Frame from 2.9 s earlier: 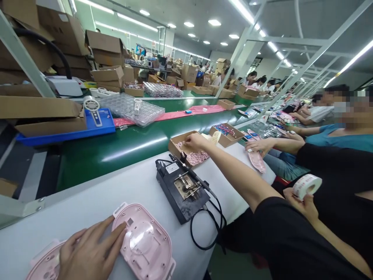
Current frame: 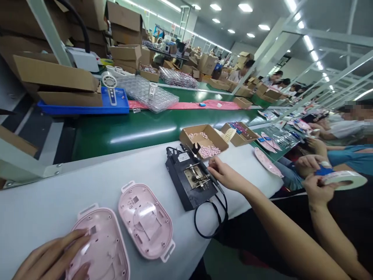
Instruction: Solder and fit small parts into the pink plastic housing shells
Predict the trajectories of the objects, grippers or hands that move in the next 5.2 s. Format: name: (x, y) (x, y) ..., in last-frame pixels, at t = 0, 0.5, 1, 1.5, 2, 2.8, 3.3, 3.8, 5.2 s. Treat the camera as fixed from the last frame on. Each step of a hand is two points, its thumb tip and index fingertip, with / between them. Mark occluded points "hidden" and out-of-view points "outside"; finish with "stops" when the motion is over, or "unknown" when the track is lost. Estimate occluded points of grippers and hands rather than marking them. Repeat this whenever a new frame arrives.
pink plastic housing shell: (100, 249) (100, 249) outside (78, 279) (78, 279) (80, 279) (80, 279) (82, 279) (80, 275)
black soldering iron: (209, 173) (233, 176) (189, 206) (133, 245) (132, 248) (131, 251) (132, 250) (131, 251) (156, 222)
right hand: (208, 168)/(210, 168) (227, 172)/(220, 172) unknown

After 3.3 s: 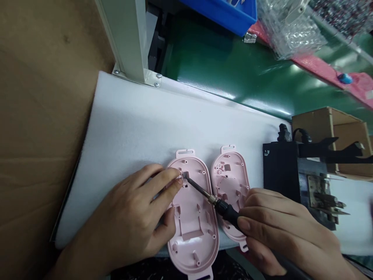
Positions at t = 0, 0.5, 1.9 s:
black soldering iron: (239, 222) (238, 222) (305, 225)
right hand: (243, 229)/(237, 226) (244, 232)/(237, 230) (310, 227)/(300, 230)

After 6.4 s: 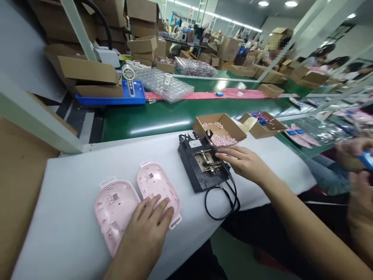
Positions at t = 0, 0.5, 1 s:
pink plastic housing shell: (159, 193) (141, 219) (144, 234)
left hand: (158, 218)/(172, 210) (104, 242)/(112, 213) (98, 264)/(105, 229)
right hand: (230, 157)/(216, 154) (189, 218)/(192, 179) (182, 233)/(184, 209)

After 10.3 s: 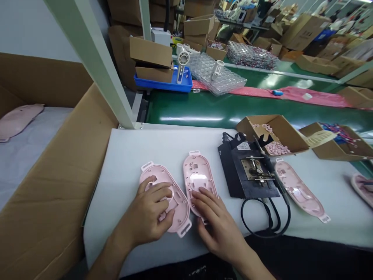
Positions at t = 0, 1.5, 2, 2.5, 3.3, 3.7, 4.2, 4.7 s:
small pink plastic button: hidden hidden hidden (302, 109) (189, 167) (190, 166) (161, 175) (152, 184)
right hand: (203, 219)/(191, 202) (267, 132)/(269, 130) (262, 131)/(264, 128) (303, 108)/(291, 120) (190, 168)/(193, 170) (192, 168)/(193, 163) (174, 180)/(165, 173) (157, 184)/(153, 182)

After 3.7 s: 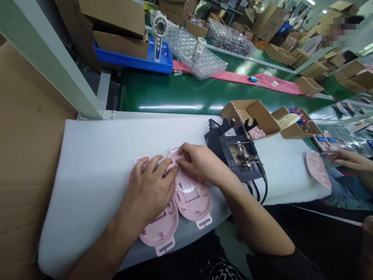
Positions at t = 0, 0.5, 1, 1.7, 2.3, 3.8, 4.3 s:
black soldering iron: (256, 156) (256, 156) (256, 156) (256, 156) (256, 156) (258, 149) (352, 150)
small pink plastic button: (177, 159) (142, 177) (132, 190) (132, 191) (136, 183) hidden hidden
left hand: (172, 176)/(177, 169) (132, 182)/(136, 172) (132, 193)/(132, 185) (129, 196)/(131, 190) (131, 188)/(133, 184) unknown
right hand: (178, 161)/(179, 156) (160, 181)/(148, 174) (139, 189)/(133, 187) (134, 201)/(133, 197) (140, 180)/(139, 180) (260, 143)/(255, 140) (333, 143)/(321, 136)

